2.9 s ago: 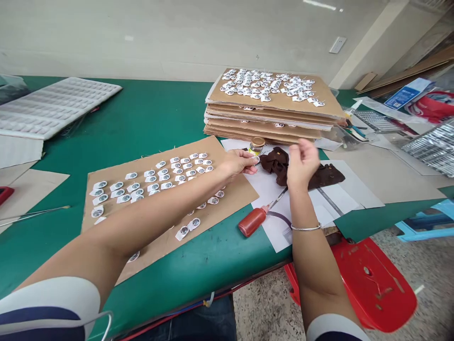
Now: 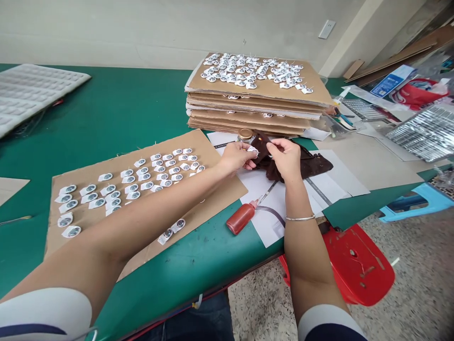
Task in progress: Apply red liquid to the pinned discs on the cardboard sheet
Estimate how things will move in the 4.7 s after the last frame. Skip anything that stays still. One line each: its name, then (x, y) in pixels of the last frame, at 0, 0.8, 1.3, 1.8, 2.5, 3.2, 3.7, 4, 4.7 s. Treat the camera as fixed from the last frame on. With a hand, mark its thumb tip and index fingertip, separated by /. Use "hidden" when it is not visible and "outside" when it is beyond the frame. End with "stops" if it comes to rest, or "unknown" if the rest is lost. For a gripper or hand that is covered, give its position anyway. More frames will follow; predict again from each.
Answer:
small disc with white tab: (253, 151) (247, 152) (244, 153) (243, 154) (236, 155) (234, 155) (167, 188) (109, 217) (79, 233)
dark brown cloth: (268, 155) (256, 156) (250, 154) (248, 154) (252, 154) (248, 156) (264, 170) stops
left hand: (259, 154)/(257, 153) (249, 159)/(250, 156) (245, 161)/(246, 158) (246, 161)/(246, 158) (241, 158)/(237, 154) (241, 158)/(234, 154) (171, 192)/(174, 187) (110, 221)/(114, 217) outside
right hand: (269, 144)/(268, 143) (253, 153)/(250, 157) (251, 157)/(249, 159) (251, 159)/(248, 160) (263, 146)/(260, 148) (258, 149)/(257, 150) (272, 145)/(273, 136) (172, 185)/(166, 177) (76, 231)/(93, 230)

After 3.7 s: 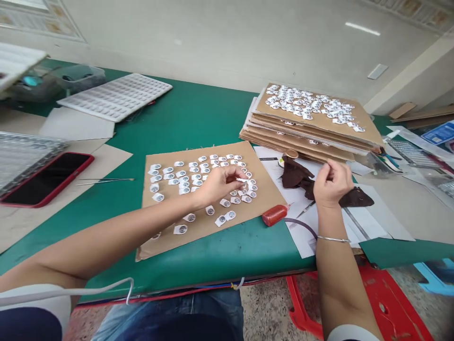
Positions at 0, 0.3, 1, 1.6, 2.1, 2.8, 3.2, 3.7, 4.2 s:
small disc with white tab: (241, 180) (206, 189) (168, 196) hidden hidden hidden hidden hidden hidden
left hand: (244, 184)/(246, 180) (206, 192)/(210, 190) (124, 175)/(128, 146) outside/(130, 168) (155, 174)/(184, 151) (297, 156)/(285, 160) (291, 175)/(287, 167) (301, 172)/(293, 166) (298, 180)/(315, 154)
right hand: (326, 167)/(326, 160) (260, 178)/(255, 171) (170, 194)/(176, 197) (185, 179)/(193, 181) unknown

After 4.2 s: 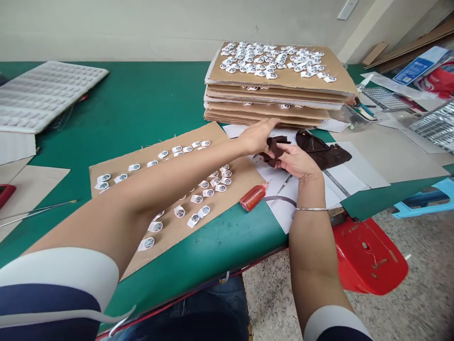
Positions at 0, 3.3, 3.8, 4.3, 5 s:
dark brown cloth: (278, 149) (307, 152) stops
right hand: (275, 152)/(267, 151) (298, 189)/(300, 175) (415, 183)/(394, 158) unknown

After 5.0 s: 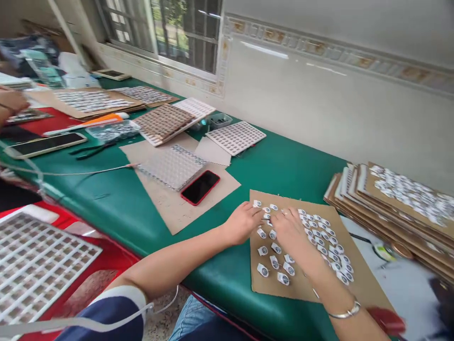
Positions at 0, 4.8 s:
right hand: (278, 219)/(272, 223) outside

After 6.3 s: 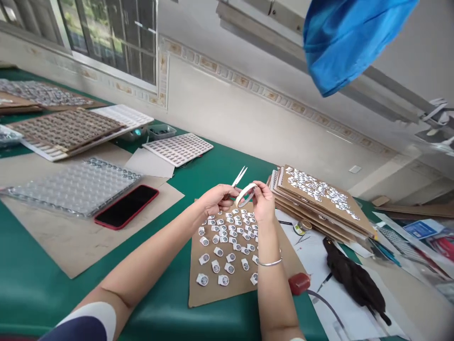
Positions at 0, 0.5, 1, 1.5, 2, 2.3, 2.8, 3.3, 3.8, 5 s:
metal tweezers: (238, 179) (219, 176) (213, 173) (218, 177) (217, 175) (218, 176) (218, 174) (216, 170) (225, 177) (236, 186)
white tape roll: (246, 195) (232, 190) (228, 187) (229, 190) (230, 188) (229, 189) (228, 189) (234, 187) (238, 189) (244, 195)
left hand: (238, 195)/(242, 195) (229, 185)/(230, 182) (221, 180)/(226, 175) (225, 185)/(229, 181) (226, 184)/(230, 180) (228, 185)/(231, 181) (226, 183)/(230, 181) (222, 177)/(224, 180) (231, 186)/(229, 186) (237, 190)/(235, 196)
right hand: (254, 187)/(253, 183) (242, 191)/(241, 185) (233, 197)/(227, 196) (233, 198)/(229, 193) (232, 196)/(228, 197) (234, 198)/(228, 199) (232, 197)/(225, 196) (234, 195)/(227, 192) (233, 195)/(228, 197) (245, 192)/(241, 196)

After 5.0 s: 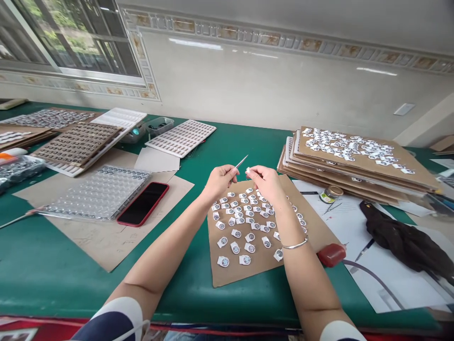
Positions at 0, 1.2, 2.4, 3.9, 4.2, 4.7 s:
metal tweezers: (238, 165) (248, 169) (237, 164) (236, 164) (240, 168) (242, 168)
left hand: (239, 169)/(239, 176) (246, 177)/(244, 184) (237, 169)/(237, 175) (238, 169)/(235, 174) (241, 172)/(237, 177) (240, 172)/(238, 178)
right hand: (249, 169)/(246, 175) (245, 170)/(243, 176) (245, 172)/(243, 165) (243, 174)/(240, 168) (241, 175)/(237, 177) (244, 171)/(242, 175)

